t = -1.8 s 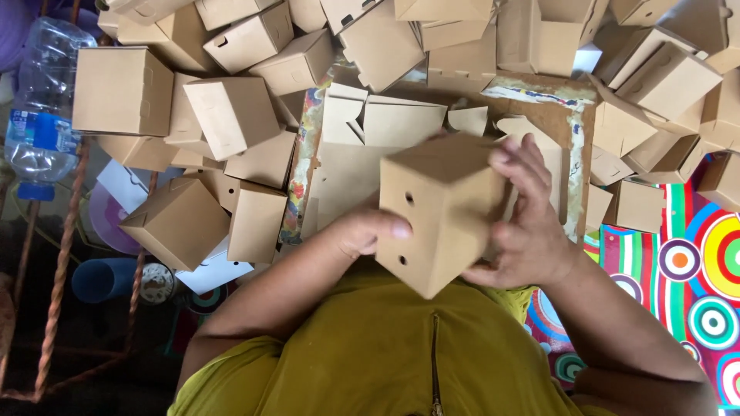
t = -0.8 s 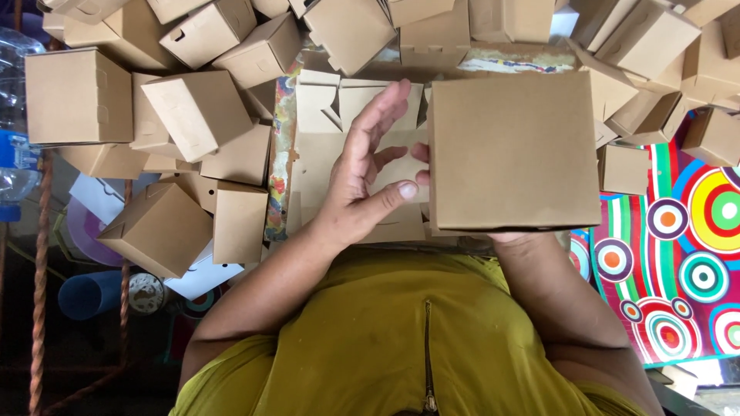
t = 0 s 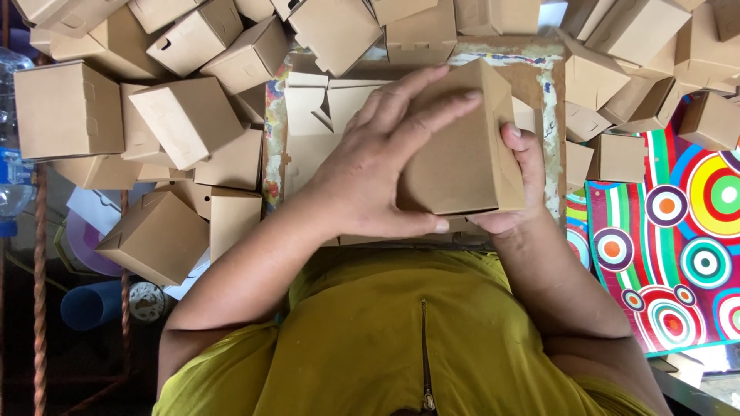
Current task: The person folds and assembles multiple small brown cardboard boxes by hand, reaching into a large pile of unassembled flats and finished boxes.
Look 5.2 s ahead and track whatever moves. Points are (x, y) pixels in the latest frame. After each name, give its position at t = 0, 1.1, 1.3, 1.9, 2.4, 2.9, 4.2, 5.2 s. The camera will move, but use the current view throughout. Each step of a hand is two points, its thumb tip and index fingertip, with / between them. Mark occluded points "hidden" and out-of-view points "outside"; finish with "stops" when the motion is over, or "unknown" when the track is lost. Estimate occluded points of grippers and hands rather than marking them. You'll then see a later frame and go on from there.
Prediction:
brown cardboard box with holes: (462, 144) (469, 158) (448, 158) (454, 190) (381, 220) (422, 95) (470, 94) (425, 193)
left hand: (439, 228)/(468, 97) (398, 186)/(413, 82) (432, 204)/(417, 88) (393, 227)/(415, 138) (343, 194)/(367, 146) (383, 134)/(344, 60) (380, 187)/(381, 177) (386, 158)/(428, 101)
right hand: (508, 129)/(462, 119) (506, 179)/(499, 86) (454, 212)/(498, 92) (499, 239)/(491, 160) (573, 167)/(565, 117) (480, 171)/(465, 118) (621, 118)/(534, 94) (563, 134)/(502, 108)

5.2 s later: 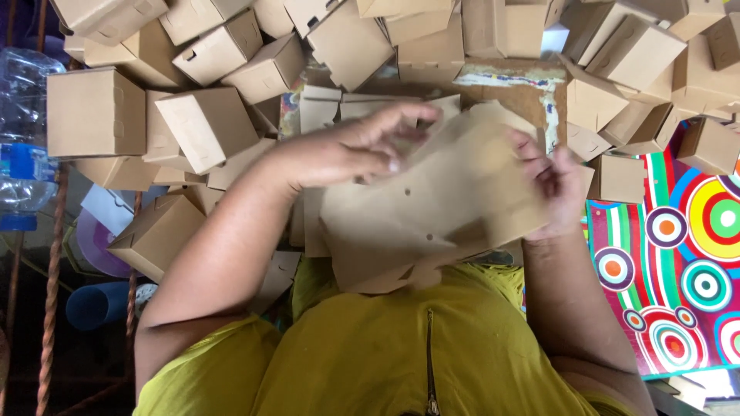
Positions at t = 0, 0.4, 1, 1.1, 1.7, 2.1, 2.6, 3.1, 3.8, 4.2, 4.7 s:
brown cardboard box with holes: (434, 202) (420, 212) hidden hidden (482, 165) (448, 109) hidden (477, 140) (396, 208) (407, 183) (412, 185)
left hand: (398, 167)/(440, 115) (424, 163)/(416, 165) (452, 106)/(444, 109) (420, 72)/(431, 88) (413, 116)/(425, 85) (348, 30)/(364, 14) (351, 50)/(327, 89) (229, 160)/(304, 114) (401, 136)/(385, 139) (354, 116)/(348, 133) (310, 132)/(306, 141)
right hand: (565, 151)/(508, 126) (480, 234)/(491, 121) (533, 145)/(514, 98) (543, 146)/(522, 98) (554, 125)/(529, 92) (474, 204)/(546, 76) (594, 96)/(584, 60) (582, 122)/(559, 87) (482, 163)/(463, 159) (492, 167)/(492, 163) (539, 156)/(553, 118)

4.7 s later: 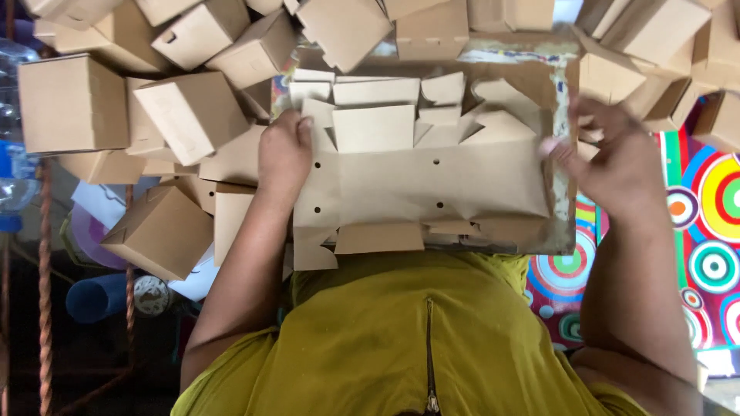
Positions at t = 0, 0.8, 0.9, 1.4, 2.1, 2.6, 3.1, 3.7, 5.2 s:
brown cardboard box with holes: (410, 183) (417, 168) (414, 170) (406, 165) (314, 174) stops
brown cardboard box with holes: outside outside outside outside outside outside (445, 119) (440, 202) (417, 126)
left hand: (304, 122)/(300, 132) (387, 204)/(410, 134) (392, 218)/(403, 134) (390, 191)/(393, 138) (392, 190)/(393, 136) (391, 190)/(393, 134) (381, 156)/(382, 131) (398, 228)/(372, 151) (402, 137)/(349, 83)
right hand: (546, 148)/(562, 105) (476, 180)/(468, 143) (445, 201)/(451, 138) (438, 201)/(452, 133) (463, 67)/outside outside (485, 201)/(578, 72) (466, 266)/(555, 167) (479, 207)/(512, 116)

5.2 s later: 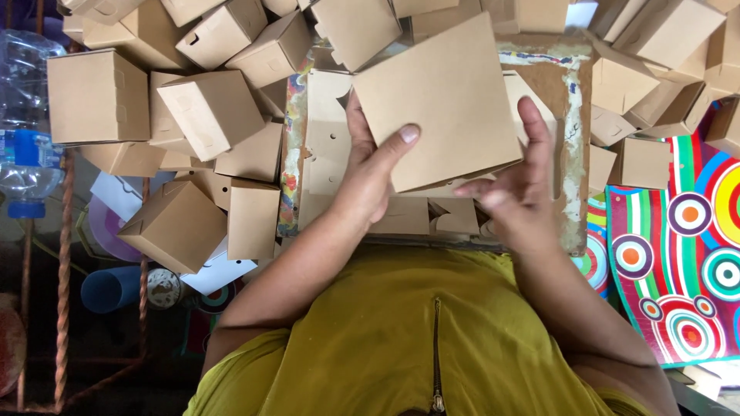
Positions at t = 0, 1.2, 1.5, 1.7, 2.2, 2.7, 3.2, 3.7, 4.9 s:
brown cardboard box with holes: (437, 106) (477, 145) (472, 160) (476, 159) (467, 161) (470, 169) (473, 163) (470, 135) (444, 115)
left hand: (417, 126)/(365, 75) (443, 167)/(396, 88) (368, 136)/(379, 88) (394, 137)/(389, 95) (412, 145)/(399, 120) (412, 166)/(415, 131) (415, 151)/(407, 114) (396, 122)/(366, 98) (374, 132)/(379, 144)
right hand: (491, 196)/(526, 108) (564, 172)/(563, 140) (595, 143)/(588, 113) (577, 137)/(645, 83) (496, 159)/(487, 124) (516, 131)/(510, 132) (490, 152)/(492, 134) (490, 163)/(482, 138) (477, 164)/(474, 144)

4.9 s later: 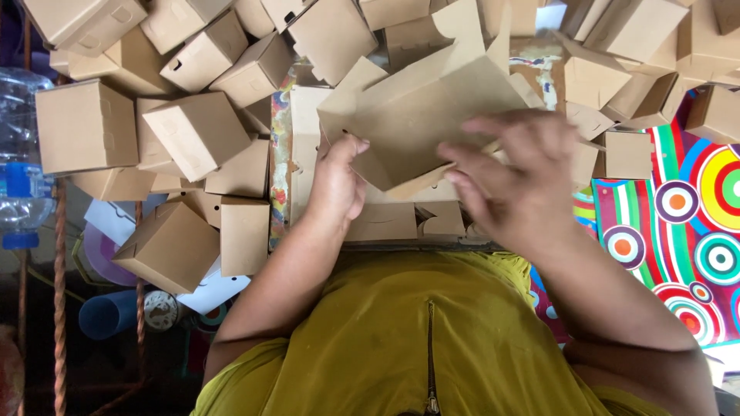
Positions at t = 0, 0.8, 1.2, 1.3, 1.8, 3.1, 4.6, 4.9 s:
brown cardboard box with holes: (422, 121) (405, 138) (417, 170) (413, 170) (427, 170) (414, 163) (317, 175) (317, 175)
brown cardboard box with holes: hidden hidden hidden hidden hidden hidden (547, 67) (416, 134)
left hand: (357, 141)/(363, 153) (307, 156)/(306, 137) (316, 158)/(314, 134) (321, 155)/(318, 135) (395, 211)/(416, 147) (389, 184)/(385, 129) (378, 170)/(374, 125) (431, 174)/(320, 87)
right hand: (455, 167)/(449, 148) (701, 152)/(700, 118) (524, 150)/(520, 126) (495, 161)/(491, 134) (436, 210)/(450, 142) (427, 201)/(441, 138) (590, 98)/(633, 53) (433, 193)/(491, 126)

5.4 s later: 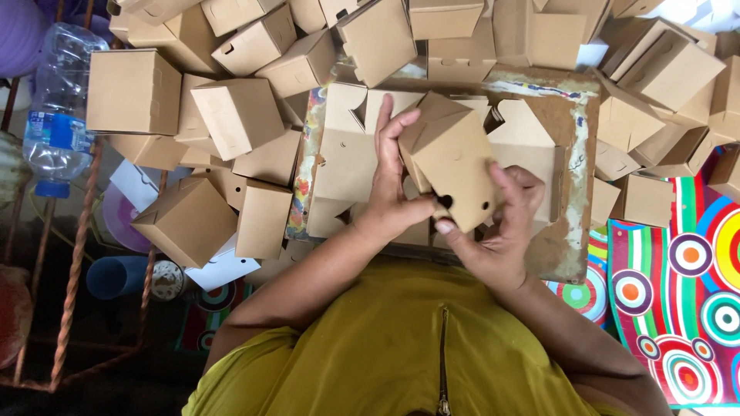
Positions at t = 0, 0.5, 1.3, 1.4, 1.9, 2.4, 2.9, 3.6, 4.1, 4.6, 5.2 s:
brown cardboard box with holes: (451, 162) (493, 151) (453, 196) (453, 197) (439, 201) (431, 204) (427, 194) (480, 168) (460, 179) (463, 185) (461, 200)
left hand: (438, 199)/(412, 109) (381, 172)/(391, 108) (427, 185)/(445, 107) (432, 179)/(445, 110) (407, 177)/(444, 127) (394, 139)/(424, 121) (381, 127)/(400, 110) (346, 107)/(331, 34) (443, 168)/(442, 97) (444, 173)/(456, 110) (426, 142)/(435, 101)
right hand: (443, 219)/(505, 159) (604, 163)/(615, 134) (547, 192)/(550, 148) (551, 186)/(548, 145) (564, 166)/(540, 136) (551, 155)/(541, 125) (539, 165)/(531, 112) (513, 161)/(564, 66) (471, 184)/(481, 84) (476, 170)/(470, 97) (517, 130)/(509, 135)

